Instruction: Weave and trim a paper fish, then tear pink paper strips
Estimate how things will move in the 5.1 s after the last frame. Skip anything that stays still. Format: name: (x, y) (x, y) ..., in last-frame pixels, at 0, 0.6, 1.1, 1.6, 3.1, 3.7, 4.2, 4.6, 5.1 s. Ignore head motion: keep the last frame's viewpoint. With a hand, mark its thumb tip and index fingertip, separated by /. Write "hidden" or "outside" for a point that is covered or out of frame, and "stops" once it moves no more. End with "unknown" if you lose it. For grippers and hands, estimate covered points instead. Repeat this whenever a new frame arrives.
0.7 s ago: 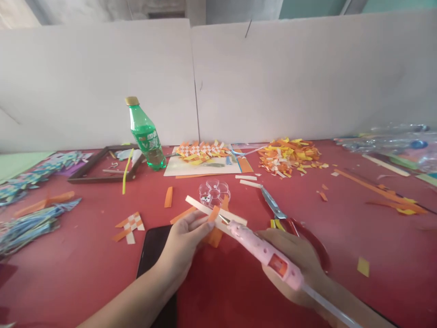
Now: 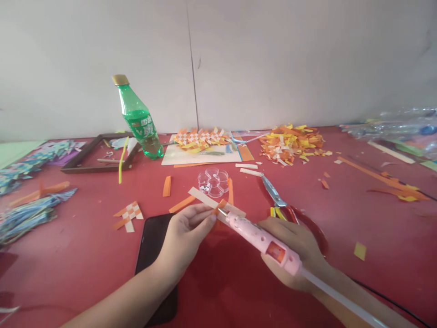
pink hot glue gun: (262, 241) (265, 239) (265, 238) (266, 237) (263, 213) (267, 216) stops
woven orange and cream paper strips: (218, 208) (224, 215) (223, 213) (223, 213) (215, 207) (252, 267) (245, 259) (244, 252) (239, 239)
left hand: (216, 214)/(214, 210) (218, 214)/(217, 210) (219, 216)/(219, 211) (219, 215)/(220, 211) (209, 205)/(204, 201) (244, 260)/(250, 247) (238, 244)/(235, 233) (240, 251)/(241, 230) (236, 239)/(233, 220)
right hand: (265, 239)/(258, 241) (272, 237)/(262, 238) (274, 237)/(267, 243) (272, 237)/(272, 245) (284, 217)/(275, 205) (258, 256)/(249, 242) (264, 268)/(247, 267) (272, 279)/(246, 262) (257, 263)/(264, 218)

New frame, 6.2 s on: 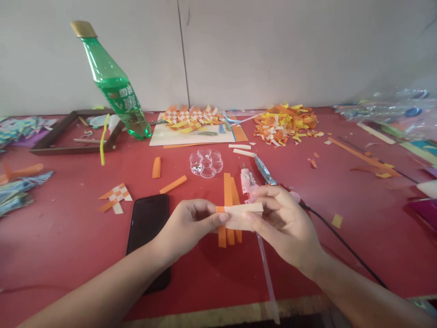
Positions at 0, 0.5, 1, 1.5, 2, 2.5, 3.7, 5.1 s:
woven orange and cream paper strips: (231, 217) (230, 219) (227, 220) (228, 221) (230, 229) (235, 234) (235, 214) (232, 209)
left hand: (230, 212)/(223, 222) (227, 210)/(220, 223) (231, 215)/(222, 209) (227, 214)/(223, 208) (233, 228)/(232, 223) (238, 237)/(233, 230) (234, 219)/(223, 193) (230, 215)/(206, 174)
right hand: (248, 213)/(253, 198) (246, 210)/(249, 219) (242, 212)/(243, 209) (256, 228)/(234, 225) (239, 227)/(237, 220) (239, 229)/(243, 228) (252, 207)/(258, 200) (251, 222)/(251, 205)

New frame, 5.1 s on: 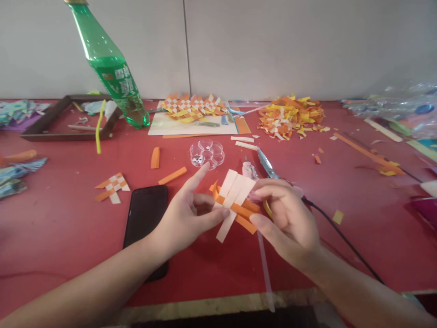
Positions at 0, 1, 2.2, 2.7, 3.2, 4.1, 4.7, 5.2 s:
pink hot glue gun: (253, 179) (253, 179) (260, 186) (263, 197) (267, 217) hidden hidden (268, 219)
woven orange and cream paper strips: (232, 202) (240, 208) (216, 182) stops
left hand: (231, 209)/(206, 166) (235, 212)/(227, 209) (209, 182)/(210, 182) (212, 185)/(212, 178) (211, 188)/(215, 179) stops
right hand: (252, 216)/(253, 199) (241, 218)/(236, 220) (276, 192)/(266, 176) unknown

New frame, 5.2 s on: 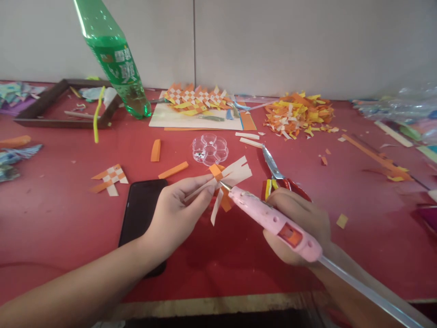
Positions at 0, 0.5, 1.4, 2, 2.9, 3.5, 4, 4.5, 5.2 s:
pink hot glue gun: (272, 220) (272, 217) (269, 216) (256, 203) (250, 194) stops
woven orange and cream paper strips: (221, 179) (220, 178) (218, 175) (225, 185) (246, 228) (247, 225) (243, 221) (242, 223) (238, 202)
left hand: (216, 187)/(219, 179) (213, 184)/(217, 177) (209, 181)/(212, 172) (214, 185)/(214, 175) (241, 230)/(250, 232) (240, 221)/(247, 218) (240, 216)/(238, 216) (242, 221)/(239, 221) (232, 197)/(230, 205)
right hand: (273, 212)/(278, 225) (272, 210)/(286, 228) (271, 212)/(292, 233) (267, 207)/(259, 190) (261, 216)/(254, 212) (259, 233)/(251, 235) (255, 233)/(242, 235) (255, 235)/(244, 236) unknown

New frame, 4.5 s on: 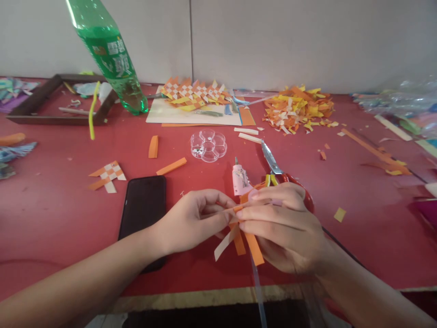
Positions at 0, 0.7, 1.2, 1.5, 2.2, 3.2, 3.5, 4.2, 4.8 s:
pink hot glue gun: (246, 187) (246, 187) (246, 187) (246, 187) (246, 187) (246, 187) (246, 187) (246, 187) (259, 196)
woven orange and cream paper strips: (240, 218) (236, 197) (243, 206) (241, 205) (239, 202) (238, 199) (236, 198) (257, 181) (225, 188)
left hand: (240, 215)/(237, 216) (230, 192)/(227, 200) (237, 209)/(235, 209) (242, 217)/(226, 211) (238, 208)/(232, 210) (234, 203)/(225, 213) (232, 194)/(229, 198) (207, 177)/(208, 172) (219, 186)/(217, 184)

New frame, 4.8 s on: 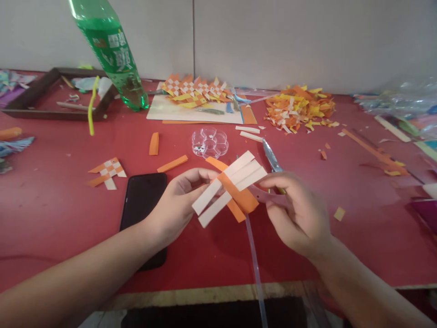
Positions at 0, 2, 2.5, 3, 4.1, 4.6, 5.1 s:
pink hot glue gun: (262, 194) hidden hidden (276, 207) (275, 206) (256, 180) (247, 189)
woven orange and cream paper strips: (228, 186) (221, 182) (220, 183) (213, 167) (214, 171) (206, 164) (233, 189)
left hand: (223, 183)/(219, 181) (217, 178)/(218, 178) (216, 177)/(217, 178) (214, 175)/(205, 163) (215, 180)/(209, 169) (207, 171)/(199, 163) (231, 204)/(223, 184)

